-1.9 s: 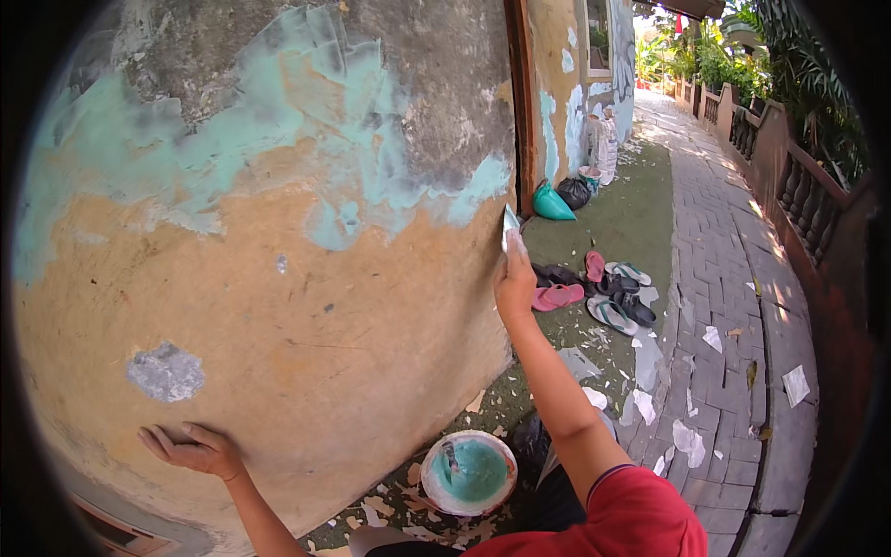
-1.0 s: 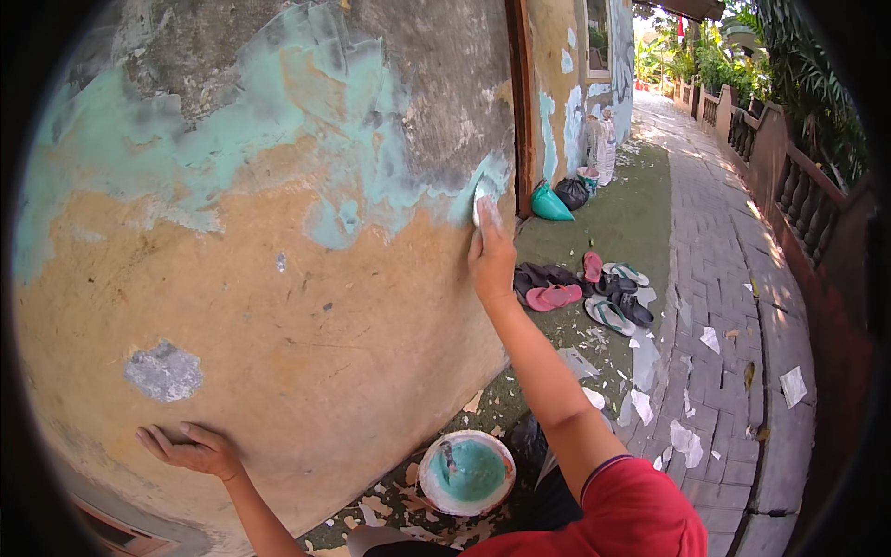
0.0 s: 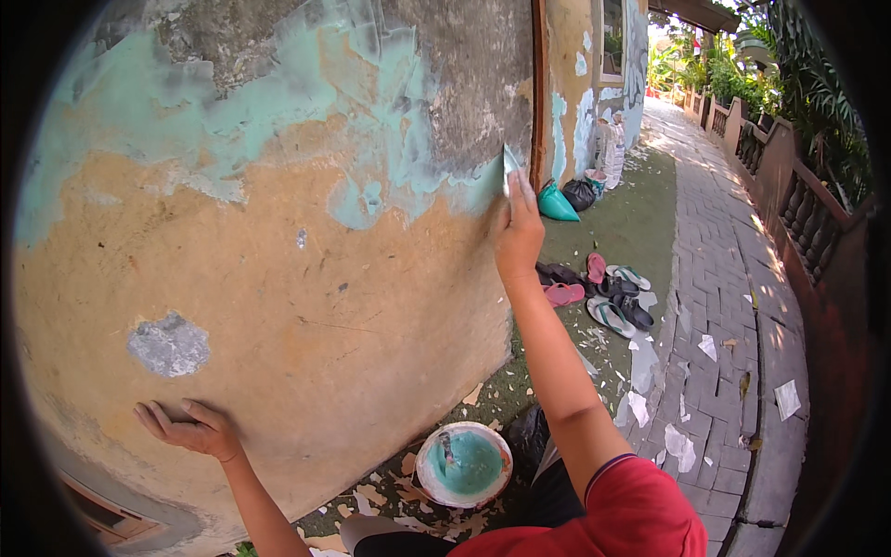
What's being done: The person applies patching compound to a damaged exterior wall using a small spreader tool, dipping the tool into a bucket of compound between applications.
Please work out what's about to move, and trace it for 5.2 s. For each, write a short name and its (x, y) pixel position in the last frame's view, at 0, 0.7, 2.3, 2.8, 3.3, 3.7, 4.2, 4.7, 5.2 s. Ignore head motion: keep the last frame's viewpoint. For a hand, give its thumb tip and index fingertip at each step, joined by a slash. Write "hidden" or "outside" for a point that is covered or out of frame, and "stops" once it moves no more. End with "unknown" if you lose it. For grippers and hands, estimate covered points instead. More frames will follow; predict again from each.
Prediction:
small flat rectangular spreader: (511, 170) (510, 177) (467, 478) (466, 477) (477, 463) (472, 440) (548, 218) (518, 156) (522, 153)
right hand: (509, 209)/(514, 176) (505, 212)/(510, 183) (471, 477)/(465, 475) (473, 474)/(469, 474) (481, 454)/(479, 456) (482, 429)/(472, 428) (555, 234)/(558, 217) (511, 193)/(518, 161) (511, 190)/(517, 159)

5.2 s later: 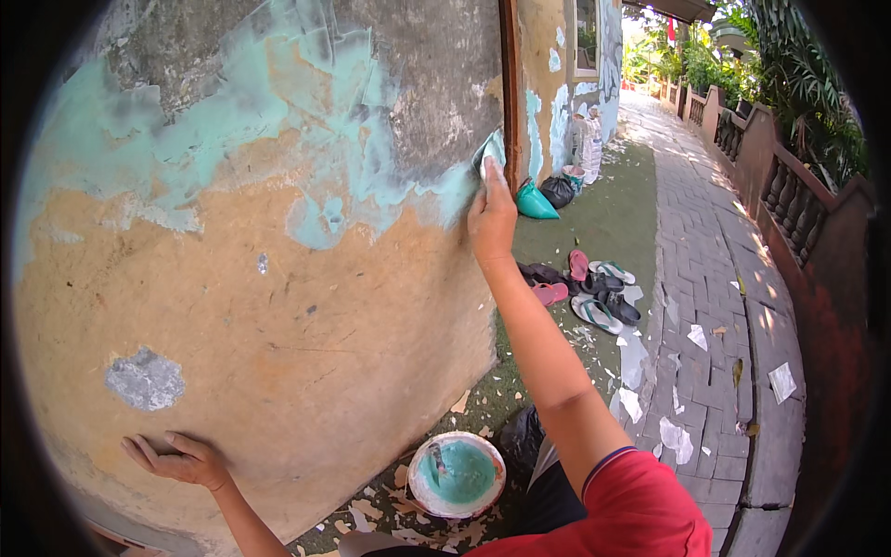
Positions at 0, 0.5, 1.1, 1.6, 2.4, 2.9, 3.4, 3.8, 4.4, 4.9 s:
small flat rectangular spreader: (493, 155) (505, 148) (493, 171) (493, 162) (430, 237) (413, 220) (417, 206) (468, 192) (480, 211) (462, 255)
right hand: (483, 195)/(488, 162) (497, 182)/(504, 151) (487, 206)/(491, 177) (483, 202)/(487, 171) (433, 278)/(430, 243) (417, 259)/(409, 223) (422, 251)/(413, 211) (463, 242)/(458, 206) (477, 244)/(479, 211) (466, 276)/(468, 249)

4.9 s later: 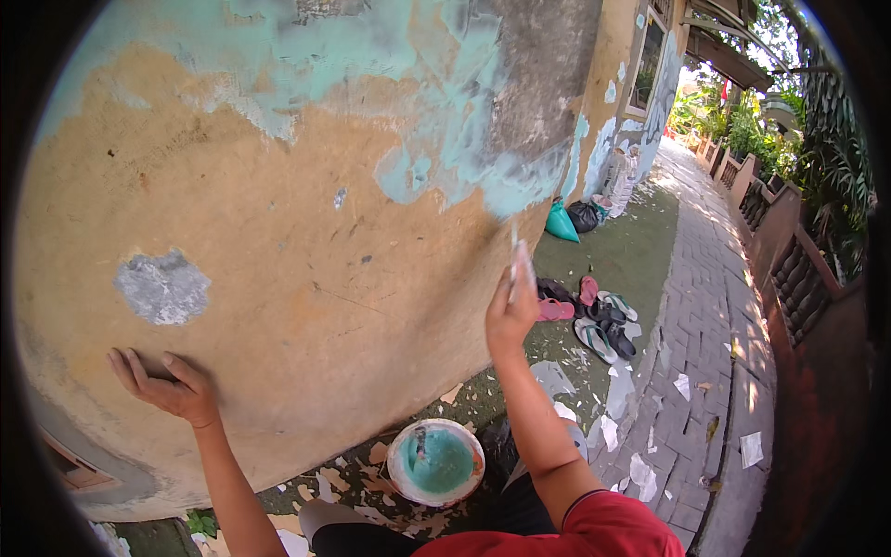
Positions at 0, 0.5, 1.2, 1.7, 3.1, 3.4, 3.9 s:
small flat rectangular spreader: (515, 248) (517, 215) (578, 167) (579, 166) (508, 212) (540, 233) (411, 250)
right hand: (513, 269)/(523, 244) (512, 240)/(517, 215) (578, 183)/(585, 168) (572, 182)/(581, 161) (498, 242)/(509, 214) (525, 254)/(539, 229) (412, 295)/(415, 256)

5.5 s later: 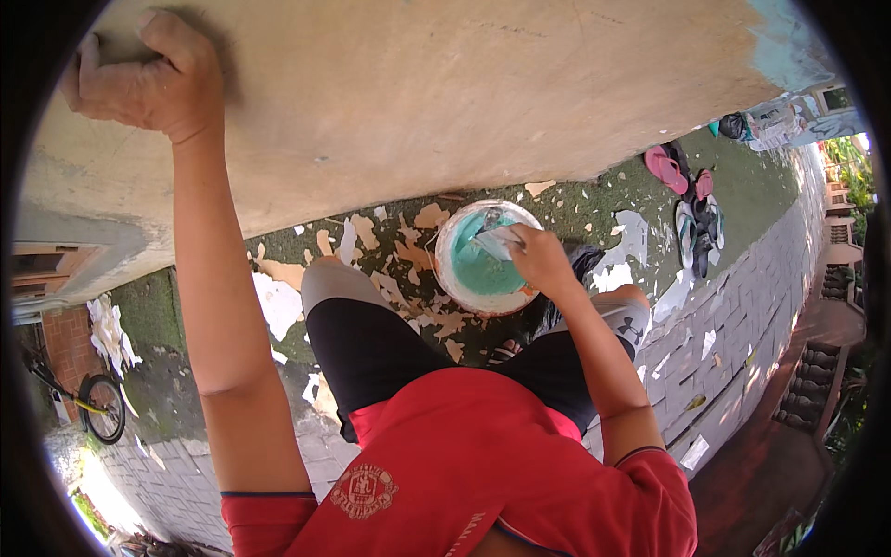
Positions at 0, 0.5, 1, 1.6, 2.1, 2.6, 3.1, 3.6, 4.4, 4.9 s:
small flat rectangular spreader: (498, 242) (473, 258) (486, 258) (515, 231) (800, 104) (736, 22) (712, 7) outside (754, 26) (791, 111)
right hand: (514, 242)/(510, 228) (478, 263)/(477, 261) (490, 254)/(494, 250) (534, 227)/(524, 218) (793, 124)/(801, 112) (711, 62)/(746, 28) (687, 48)/(724, 13) (665, 17)/outside (719, 41)/(755, 25) (772, 120)/(800, 116)

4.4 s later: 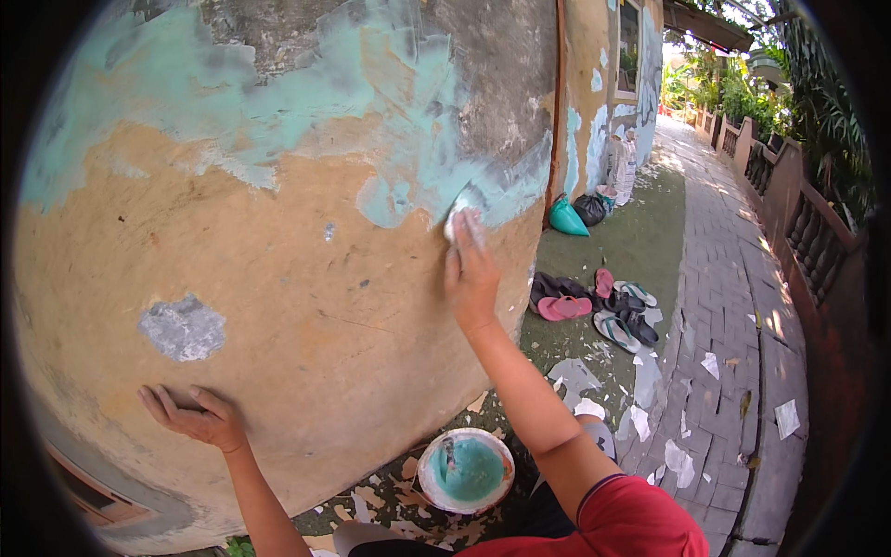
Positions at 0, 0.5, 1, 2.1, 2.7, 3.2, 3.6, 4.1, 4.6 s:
small flat rectangular spreader: (464, 213) (526, 231) (399, 353) hidden (470, 336) (438, 192) (401, 249) (398, 228) (434, 181)
right hand: (457, 250)/(460, 216) (523, 253)/(531, 226) (422, 377)/(413, 354) (468, 490)/(463, 490) (488, 344)/(477, 333) (435, 238)/(444, 192) (410, 295)/(411, 243) (396, 273)/(401, 222) (427, 232)/(433, 178)

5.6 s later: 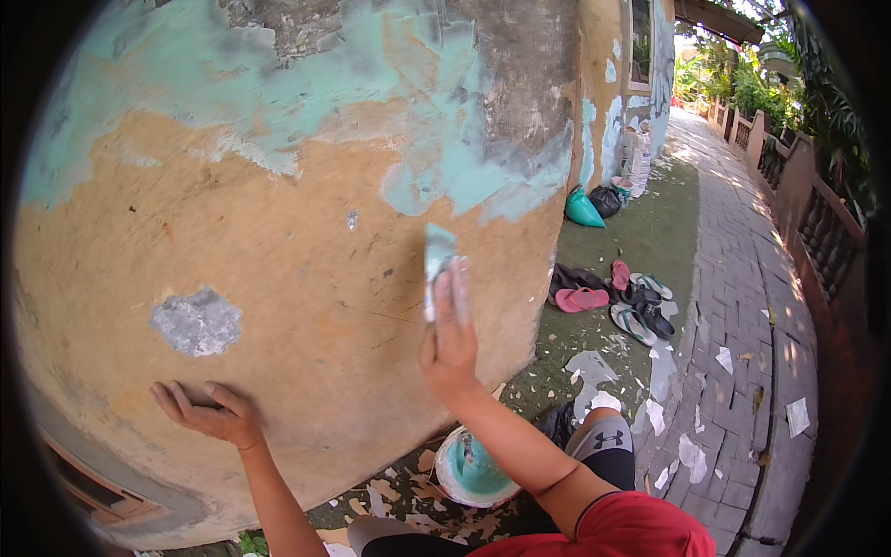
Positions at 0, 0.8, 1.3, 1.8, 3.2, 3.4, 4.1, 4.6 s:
small flat rectangular spreader: (440, 267) (446, 325) (503, 447) (482, 474) (570, 277) (583, 239) (590, 174) (585, 124)
left hand: (205, 382)/(170, 380) (206, 380)/(172, 377) (209, 367)/(176, 370) (201, 371)/(169, 375) (291, 250)/(290, 247) (289, 252)/(289, 249) (276, 248)/(276, 252) (281, 247)/(278, 250)
right hand: (447, 309)/(449, 262) (453, 358)/(456, 323) (510, 443)/(507, 437) (485, 474)/(484, 475) (591, 289)/(585, 300) (599, 258)/(589, 262) (616, 194)/(609, 176) (599, 143)/(601, 127)

